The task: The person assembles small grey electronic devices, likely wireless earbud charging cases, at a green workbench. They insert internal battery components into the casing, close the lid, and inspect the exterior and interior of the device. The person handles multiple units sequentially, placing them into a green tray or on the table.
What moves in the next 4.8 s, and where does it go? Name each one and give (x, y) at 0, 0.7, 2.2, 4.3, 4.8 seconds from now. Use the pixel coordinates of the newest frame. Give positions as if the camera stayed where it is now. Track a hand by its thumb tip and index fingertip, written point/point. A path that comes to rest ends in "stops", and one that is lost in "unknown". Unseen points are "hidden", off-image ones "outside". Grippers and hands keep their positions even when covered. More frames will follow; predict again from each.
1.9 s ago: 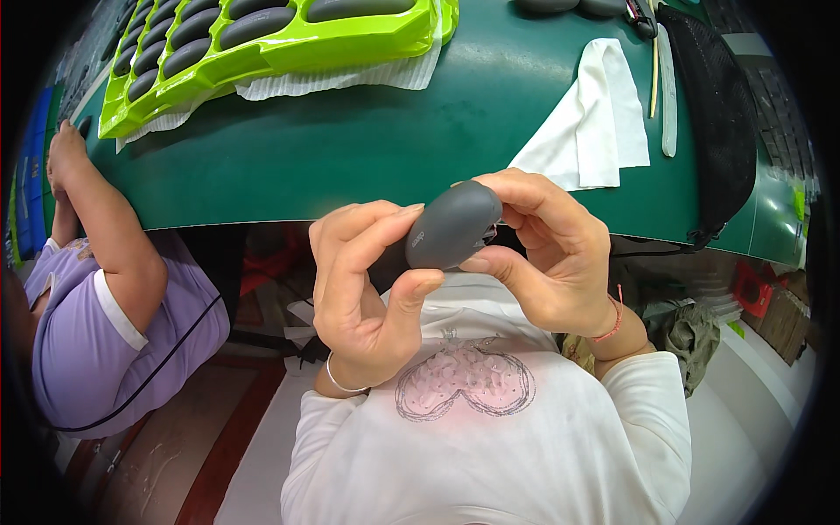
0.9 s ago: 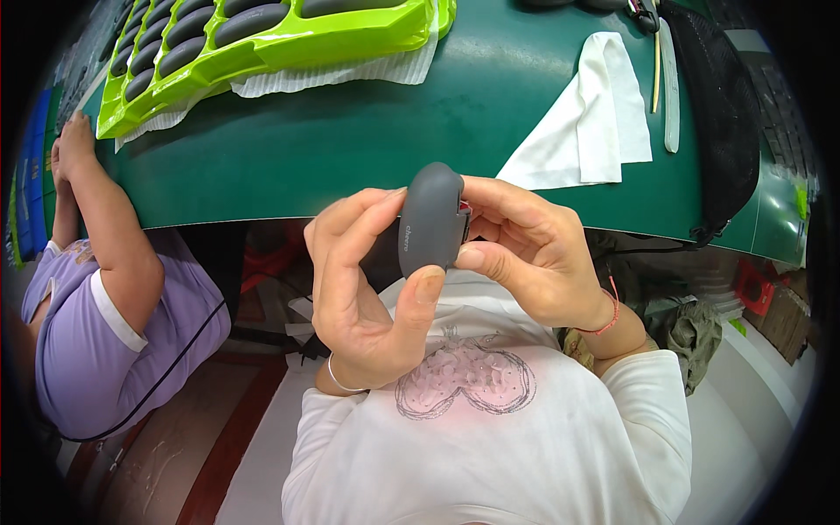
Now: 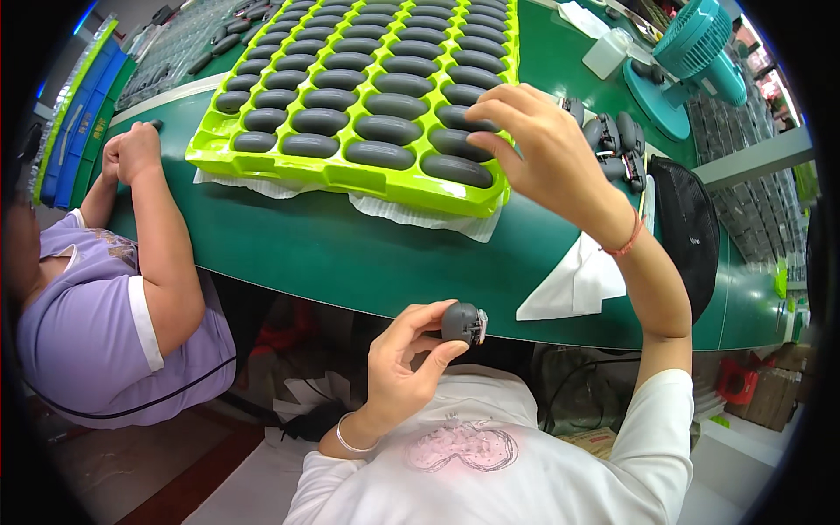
grey earbud case lid and inner assembly: (462, 324) (462, 326) (477, 307) (483, 293) (485, 287)
grey earbud case outer shell: (458, 144) (445, 140) (508, 306) (511, 293) (512, 288)
left hand: (462, 345)/(452, 305) (460, 347)/(452, 307) (482, 332)/(466, 286) (490, 321)/(477, 282) (491, 316)/(479, 280)
right hand: (482, 142)/(480, 122) (483, 159)/(468, 138) (515, 331)/(508, 267) (505, 324)/(514, 260) (506, 319)/(513, 257)

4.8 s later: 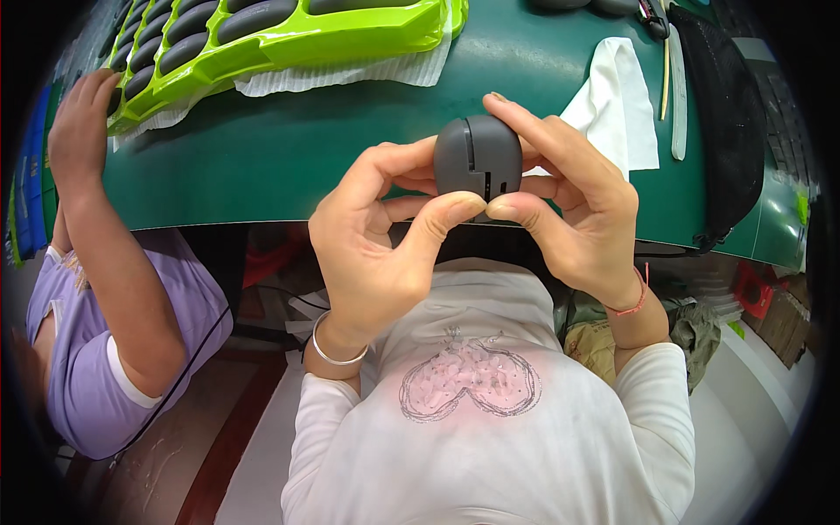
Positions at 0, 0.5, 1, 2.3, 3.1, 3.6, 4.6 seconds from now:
grey earbud case lid and inner assembly: (454, 157) (469, 172) (481, 158) (455, 297) (459, 303) (443, 286) (435, 275)
grey earbud case outer shell: (497, 155) (514, 175) (524, 160) (467, 325) (466, 322) (453, 309) (452, 297)
left hand: (471, 200)/(445, 147) (471, 204)/(463, 144) (495, 220)/(446, 113) (469, 340)/(436, 281) (465, 334)/(448, 289) (456, 324)/(429, 276) (427, 290)/(406, 237)
right hand: (494, 204)/(492, 107) (501, 205)/(482, 128) (513, 185)/(502, 102) (483, 362)/(451, 271) (466, 338)/(460, 284) (471, 326)/(446, 252) (462, 303)/(442, 258)

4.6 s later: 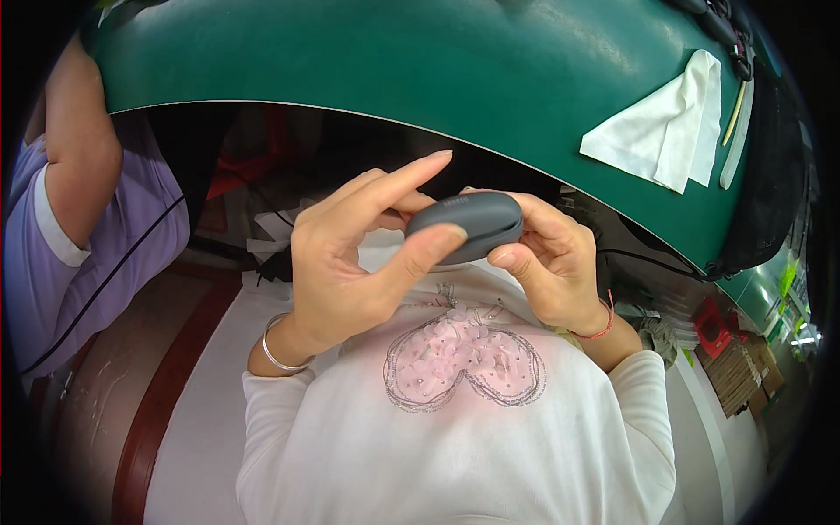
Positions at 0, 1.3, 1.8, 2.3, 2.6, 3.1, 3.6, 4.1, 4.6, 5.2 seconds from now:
grey earbud case lid and inner assembly: (465, 215) (452, 275) (461, 208) (461, 220) (448, 209) (484, 198) (564, 189) (548, 177) (561, 171) (549, 95)
grey earbud case outer shell: (480, 248) (455, 295) (453, 247) (454, 264) (448, 256) (490, 242) (565, 215) (546, 201) (561, 200) (545, 126)
left hand: (452, 231)/(444, 157) (415, 288)/(435, 258) (415, 227)/(436, 202) (442, 276)/(436, 221) (430, 265)/(421, 222) (472, 262)/(450, 162) (543, 241)/(526, 94) (527, 202)/(517, 113) (542, 190)/(534, 126) (518, 122)/(519, 52)
right hand: (487, 258)/(472, 197) (474, 281)/(453, 258) (484, 213)/(447, 236) (497, 223)/(455, 260) (502, 217)/(442, 225) (488, 258)/(484, 197) (552, 226)/(554, 167) (529, 223)/(547, 163) (536, 225)/(551, 161) (557, 150)/(563, 86)

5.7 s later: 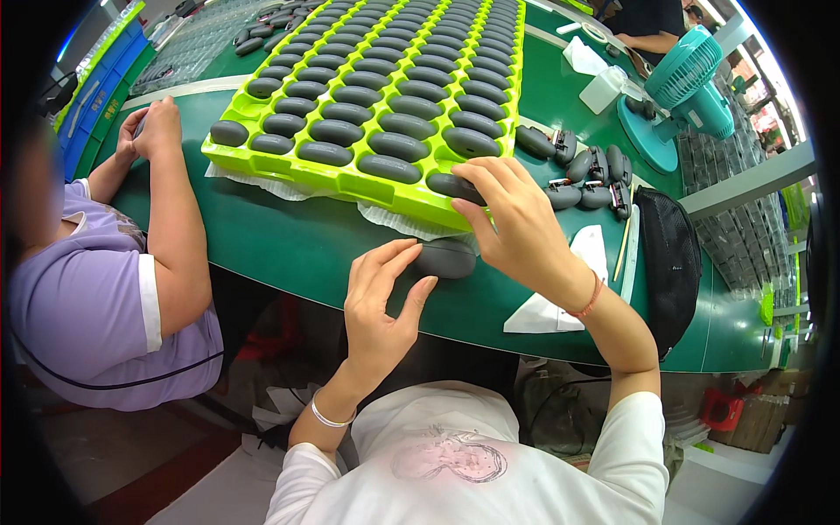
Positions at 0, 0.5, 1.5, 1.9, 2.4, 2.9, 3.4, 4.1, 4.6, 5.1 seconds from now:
grey earbud case lid and inner assembly: (445, 251) (444, 252) (444, 252) (444, 252) (465, 278) (458, 271) (483, 290) (462, 325) (464, 323) (480, 323)
grey earbud case outer shell: (445, 266) (442, 268) (442, 268) (442, 268) (465, 296) (462, 289) (490, 308) (473, 343) (474, 352) (487, 342)
grey earbud case outer shell: (455, 188) (461, 168) (480, 360) (518, 293) (520, 271) (523, 271) (513, 261) stops
left hand: (431, 281)/(418, 250) (406, 274)/(406, 257) (489, 381)/(488, 340) (444, 303)/(418, 254) (458, 315)/(459, 261) (465, 321)/(449, 248) (481, 329)/(469, 263) (454, 328)/(448, 289) (455, 327)/(447, 306) (376, 304)/(406, 324)
right hand: (463, 206)/(463, 176) (474, 172)/(477, 150) (500, 363)/(478, 325) (535, 293)/(526, 260) (532, 281)/(539, 246) (535, 278)/(541, 243) (525, 310)/(541, 259) (475, 353)/(493, 289) (485, 356)/(502, 294) (504, 335)/(514, 278)

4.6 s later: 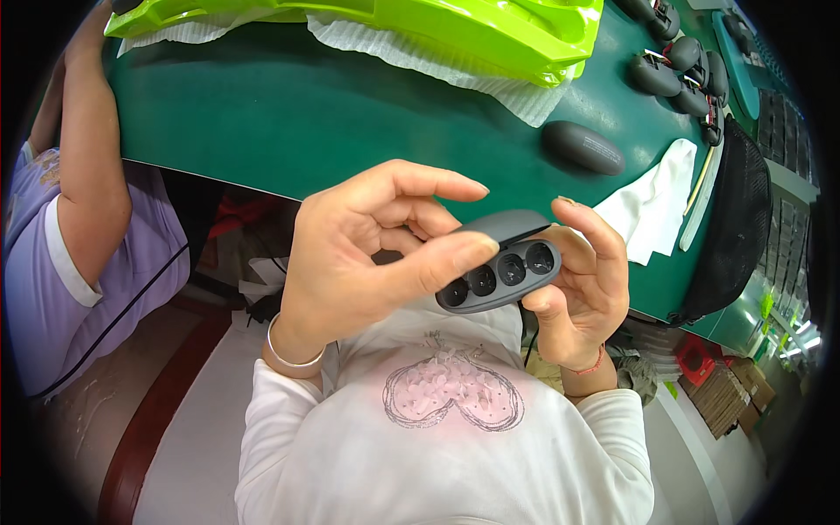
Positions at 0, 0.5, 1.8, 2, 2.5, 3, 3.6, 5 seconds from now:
grey earbud case lid and inner assembly: (496, 247) (521, 247) (527, 208) (522, 202) (524, 219) (504, 266) (529, 266) (511, 221)
grey earbud case outer shell: (503, 297) (526, 279) (537, 258) (536, 251) (526, 273) (501, 329) (538, 307) (508, 254)
left hand: (478, 249)/(466, 200) (322, 218)/(390, 238) (501, 307)/(454, 193) (505, 291)/(490, 226) (502, 297)/(489, 248) (476, 324)/(466, 312) (509, 317)/(506, 307) (493, 281)/(466, 185)
right hand: (517, 300)/(560, 199) (555, 276)/(583, 176) (571, 257)/(589, 206) (566, 266)/(583, 210) (546, 283)/(582, 247) (487, 324)/(510, 294) (526, 320)/(557, 281) (529, 277)/(554, 171)

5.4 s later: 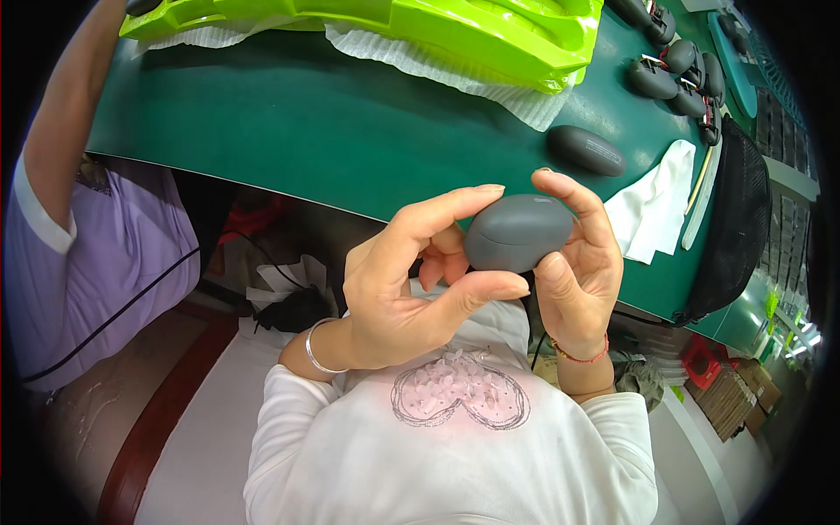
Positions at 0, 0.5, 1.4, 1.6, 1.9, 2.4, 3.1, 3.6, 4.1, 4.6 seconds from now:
grey earbud case lid and inner assembly: (521, 220) (539, 217) (509, 221) (506, 216) (518, 182) (497, 224) (512, 225) (498, 214) (498, 217) (485, 219)
grey earbud case outer shell: (514, 255) (542, 257) (517, 188) (511, 182) (515, 221) (513, 251) (512, 252) (518, 250) (495, 266) (482, 262)
left hand: (512, 285)/(483, 193) (536, 299)/(518, 187) (487, 229)/(451, 129) (499, 243)/(448, 130) (512, 259)/(455, 115) (495, 264)/(448, 144) (477, 225)/(443, 142) (497, 233)/(469, 142) (424, 170)/(469, 157) (352, 152)/(461, 158)
right hand: (547, 259)/(547, 168) (590, 221)/(523, 172) (505, 256)/(560, 162) (524, 237)/(551, 148) (557, 231)/(537, 147) (527, 267)/(512, 154) (480, 275)/(540, 152) (483, 276)/(542, 153) (482, 268)/(551, 167) (494, 249)/(549, 171)

